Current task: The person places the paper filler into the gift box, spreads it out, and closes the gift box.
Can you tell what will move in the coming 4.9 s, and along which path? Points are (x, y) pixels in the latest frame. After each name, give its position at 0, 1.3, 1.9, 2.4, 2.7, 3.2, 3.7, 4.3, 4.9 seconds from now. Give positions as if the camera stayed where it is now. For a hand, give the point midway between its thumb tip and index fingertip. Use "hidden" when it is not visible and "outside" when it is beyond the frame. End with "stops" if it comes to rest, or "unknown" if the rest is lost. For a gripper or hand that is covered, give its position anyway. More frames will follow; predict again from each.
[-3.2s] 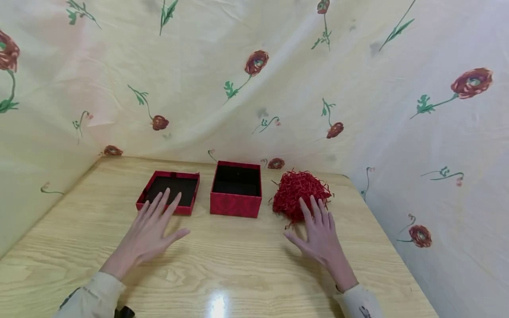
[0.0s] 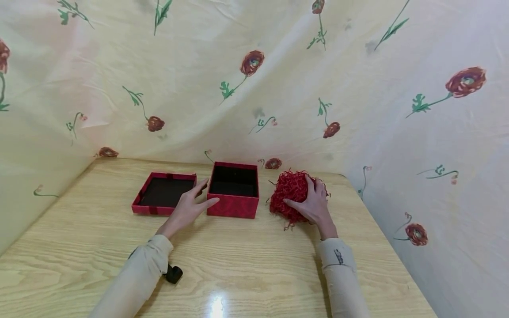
red shredded paper filler: (296, 194) (295, 194) (295, 193) (295, 194) (295, 193) (296, 189) (294, 184) (286, 178) (275, 173)
right hand: (305, 187) (307, 192) (307, 192) (308, 191) (309, 190) (312, 187) (310, 182) (302, 176) (291, 172)

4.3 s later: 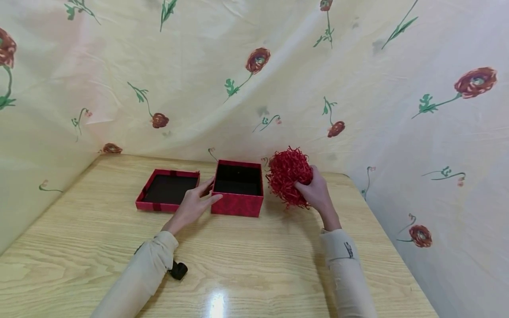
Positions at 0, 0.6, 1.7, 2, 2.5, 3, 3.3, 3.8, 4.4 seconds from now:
red shredded paper filler: (290, 177) (279, 172) (253, 164) (249, 164) (244, 167) (240, 173) (240, 175) stops
right hand: (306, 175) (295, 171) (269, 164) (264, 162) (261, 163) (254, 163) (254, 163) (246, 172) (241, 177)

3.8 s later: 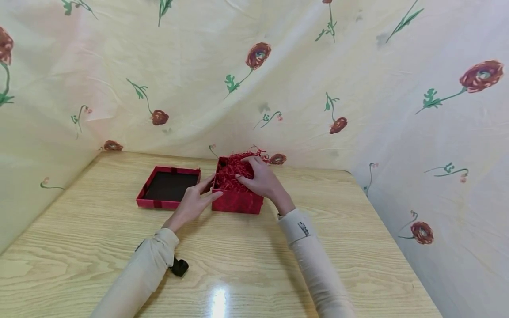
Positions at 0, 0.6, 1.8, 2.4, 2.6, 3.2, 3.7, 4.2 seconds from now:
right hand: (247, 169) (242, 174) (245, 178) (243, 177) (243, 178) (244, 176) (245, 182) (243, 183)

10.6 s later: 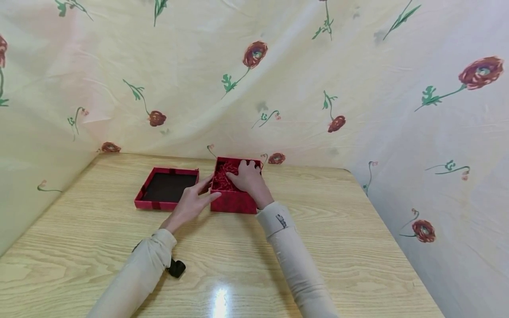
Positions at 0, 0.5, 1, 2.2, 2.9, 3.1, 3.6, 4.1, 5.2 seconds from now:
right hand: (245, 166) (243, 171) (239, 172) (244, 172) (241, 168) (236, 169) (231, 187) (231, 184) (228, 183)

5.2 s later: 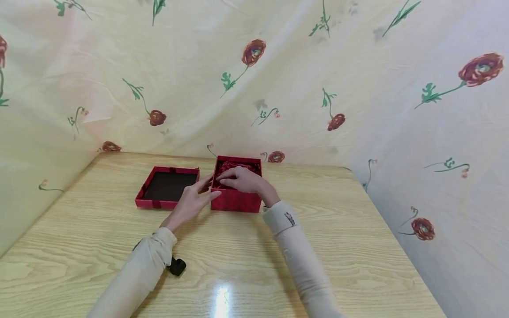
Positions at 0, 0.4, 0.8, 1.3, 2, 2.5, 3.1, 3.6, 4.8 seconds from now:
left hand: (225, 183) (225, 182) (225, 183) (225, 182) (215, 180) (182, 179) (165, 182) (156, 186) (155, 193)
right hand: (227, 181) (238, 179) (240, 184) (239, 184) (241, 176) (217, 201) (202, 204) (199, 199) (195, 194)

